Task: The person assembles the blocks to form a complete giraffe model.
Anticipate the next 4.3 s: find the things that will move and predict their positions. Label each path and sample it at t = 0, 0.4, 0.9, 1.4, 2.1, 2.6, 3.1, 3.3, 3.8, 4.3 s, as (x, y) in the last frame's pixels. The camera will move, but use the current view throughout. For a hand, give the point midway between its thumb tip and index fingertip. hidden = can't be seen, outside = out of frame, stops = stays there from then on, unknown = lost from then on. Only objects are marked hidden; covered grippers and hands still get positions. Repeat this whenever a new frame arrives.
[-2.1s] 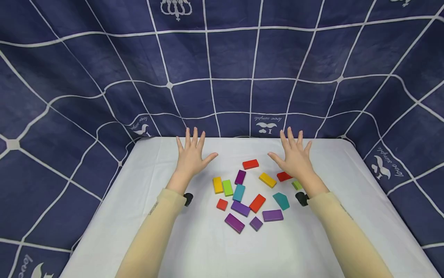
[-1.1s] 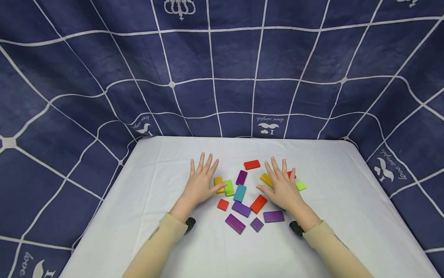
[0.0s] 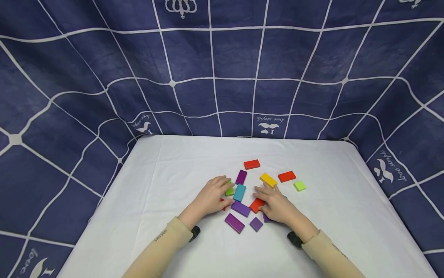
left hand: (232, 195) (240, 211) (238, 213) (237, 211) (237, 212) (234, 212) stops

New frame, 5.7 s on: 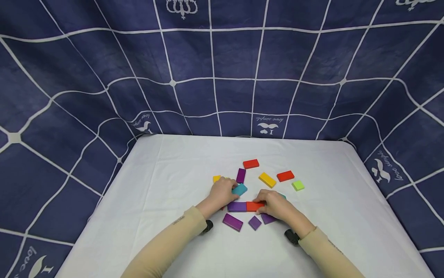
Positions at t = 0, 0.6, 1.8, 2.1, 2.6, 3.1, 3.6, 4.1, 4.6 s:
yellow rectangular block: (267, 180) (267, 180) (267, 180) (267, 180) (267, 180) (267, 180) (266, 179) (257, 192) (254, 197)
left hand: (236, 194) (234, 199) (236, 205) stops
right hand: (252, 210) (252, 210) (252, 209) (252, 209) (252, 209) (251, 206) (267, 182) (256, 193) (251, 200)

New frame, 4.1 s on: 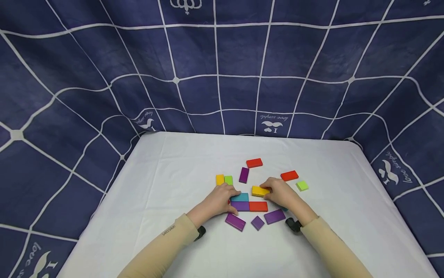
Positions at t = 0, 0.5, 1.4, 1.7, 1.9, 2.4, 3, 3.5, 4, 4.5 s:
left hand: (238, 206) (238, 206) (238, 205) (239, 205) (239, 205) (239, 205) (230, 202) (237, 224) (235, 232) (236, 230)
right hand: (260, 193) (255, 200) (254, 204) stops

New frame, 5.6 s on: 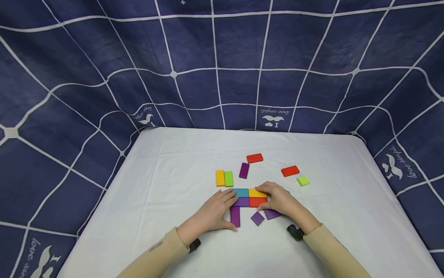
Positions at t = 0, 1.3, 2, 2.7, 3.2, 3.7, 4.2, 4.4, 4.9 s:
small red square block: hidden (222, 198) (234, 236) stops
left hand: (236, 216) (222, 200) (233, 240) (233, 240) (233, 238) (235, 212) (237, 215) stops

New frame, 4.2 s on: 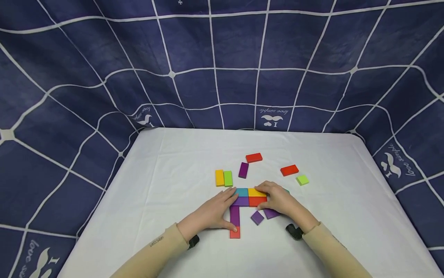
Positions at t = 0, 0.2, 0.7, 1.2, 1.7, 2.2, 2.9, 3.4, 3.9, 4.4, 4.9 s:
violet rectangular block: (271, 214) (271, 214) (271, 214) (271, 214) (274, 210) (268, 218) (263, 220) stops
right hand: (254, 199) (254, 200) (254, 201) (262, 198) (271, 212) (266, 222) (260, 227) (262, 225) (260, 222) (259, 217) (260, 218)

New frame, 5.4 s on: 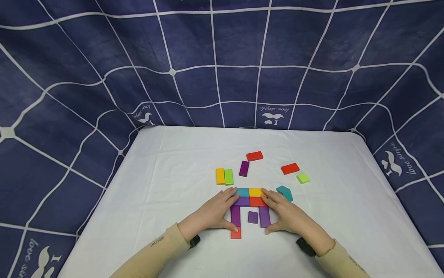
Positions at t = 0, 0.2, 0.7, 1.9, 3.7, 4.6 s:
small violet square block: (253, 217) (253, 217) (253, 217) (251, 218) (267, 235) (267, 232)
right hand: (261, 217) (261, 217) (260, 216) (247, 223) (266, 242) (263, 237)

